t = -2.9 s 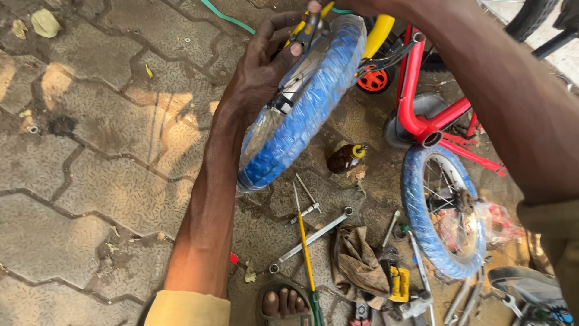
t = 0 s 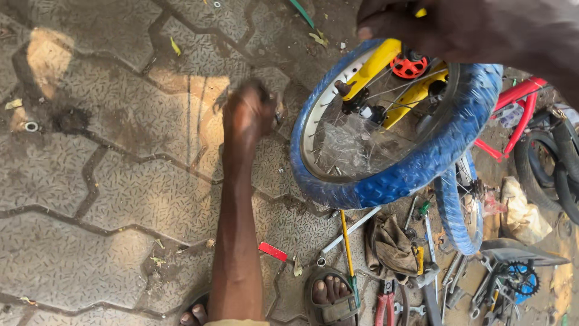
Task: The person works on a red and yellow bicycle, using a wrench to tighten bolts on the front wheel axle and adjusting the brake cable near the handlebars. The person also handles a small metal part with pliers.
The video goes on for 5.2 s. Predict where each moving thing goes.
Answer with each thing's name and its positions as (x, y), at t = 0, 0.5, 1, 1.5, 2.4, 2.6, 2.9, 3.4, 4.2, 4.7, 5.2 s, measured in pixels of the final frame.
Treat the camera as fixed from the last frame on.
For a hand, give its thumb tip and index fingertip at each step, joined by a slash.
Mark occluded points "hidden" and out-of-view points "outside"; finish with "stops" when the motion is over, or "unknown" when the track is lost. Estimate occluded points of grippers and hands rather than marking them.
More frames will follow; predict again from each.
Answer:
red and yellow child's bicycle: (425, 109) (422, 99) (425, 88) (442, 91) (466, 112) (476, 117) (468, 128) (456, 114) (437, 126) stops
left hand: (280, 93)/(270, 95) (245, 70)/(237, 68) (218, 12)/(207, 5) outside/(385, 1) (455, 16)/(457, 30) (458, 26)/(467, 34) (471, 34)/(476, 47) (391, 48)/(388, 50) (391, 68)/(400, 29) stops
right hand: (378, 33)/(372, 26) (440, 18)/(440, 6) (450, 16)/(440, 8) (424, 2)/outside (450, 56)/(441, 37) unknown

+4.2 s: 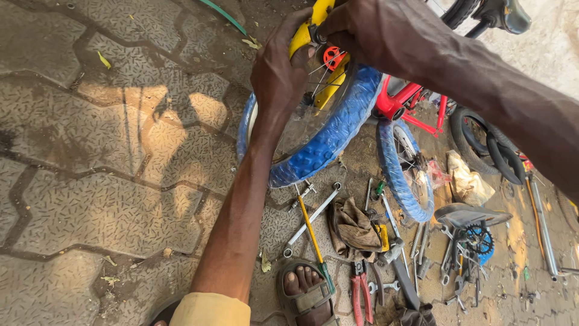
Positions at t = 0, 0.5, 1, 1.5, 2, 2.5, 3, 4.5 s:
red and yellow child's bicycle: (357, 95) (356, 97) (357, 95) (359, 95) (357, 95) (350, 97) (346, 107) (336, 111)
left hand: (310, 51)/(306, 12) (312, 49)/(305, 10) (312, 53)/(305, 12) (311, 53)/(305, 13) (312, 53)/(307, 13) (312, 52)/(305, 13) (305, 46)/(304, 18) (321, 48)/(304, 28)
right hand: (333, 46)/(328, 38) (326, 43)/(341, 37) (321, 28)/(349, 34) (323, 34)/(333, 26) (333, 32)/(348, 39) (338, 39)/(349, 43) (328, 44)/(333, 46) (314, 51)/(323, 46)

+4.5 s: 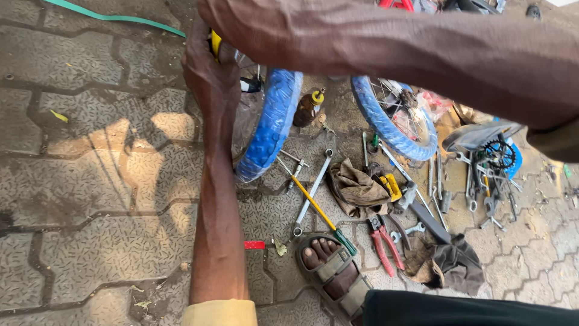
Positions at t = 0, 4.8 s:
left hand: (236, 35)/(220, 17) (215, 36)/(209, 43)

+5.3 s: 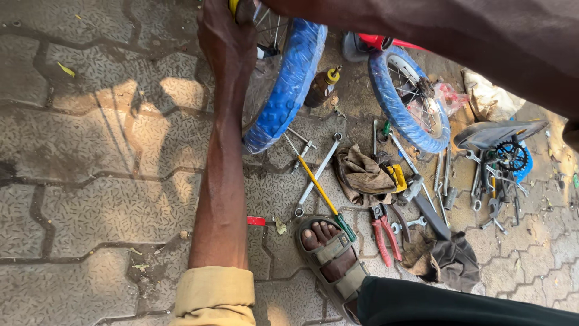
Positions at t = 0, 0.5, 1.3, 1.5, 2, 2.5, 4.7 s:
red and yellow child's bicycle: (303, 54) (309, 38) (319, 17) (316, 23) (318, 23) (316, 13) (309, 32)
metal T-handle socket wrench: (304, 151) (304, 151) (309, 150) (319, 144) (389, 87) (448, 47) outside
left hand: (242, 2)/(233, 4) outside outside outside outside outside outside

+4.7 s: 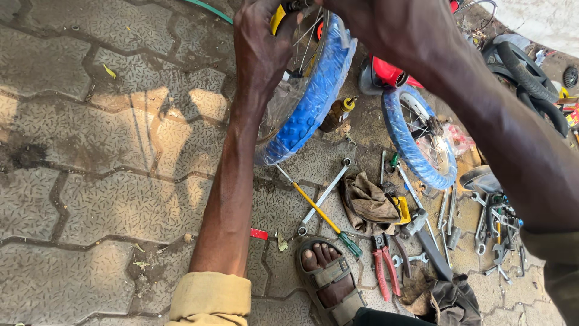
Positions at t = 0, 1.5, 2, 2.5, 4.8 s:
red and yellow child's bicycle: (330, 63) (320, 66) (320, 65) (319, 64) (315, 67)
metal T-handle socket wrench: (330, 16) hidden hidden (305, 33) (297, 26)

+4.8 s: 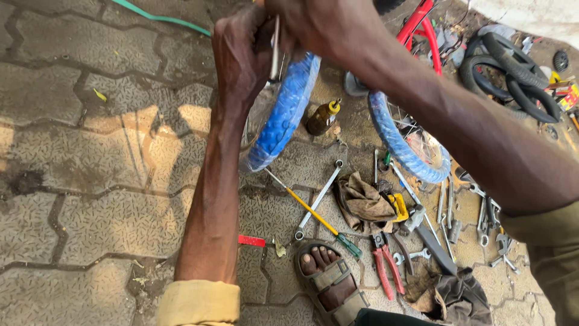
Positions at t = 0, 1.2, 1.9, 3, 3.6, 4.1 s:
red and yellow child's bicycle: (299, 77) (302, 93) (307, 66) (308, 68) (299, 77) (292, 93)
metal T-handle socket wrench: (275, 41) outside (283, 24) (288, 28) (267, 58) (245, 53)
left hand: (273, 13)/(277, 24) (281, 23)/(289, 12) (278, 29)/(277, 12) (279, 16)/(280, 12) (252, 28)/(238, 11) (262, 50)/(240, 20)
right hand: (279, 16)/(292, 6) (274, 25)/(310, 37) outside/(290, 12) (304, 48)/outside (295, 42)/(289, 17) (261, 49)/(275, 22)

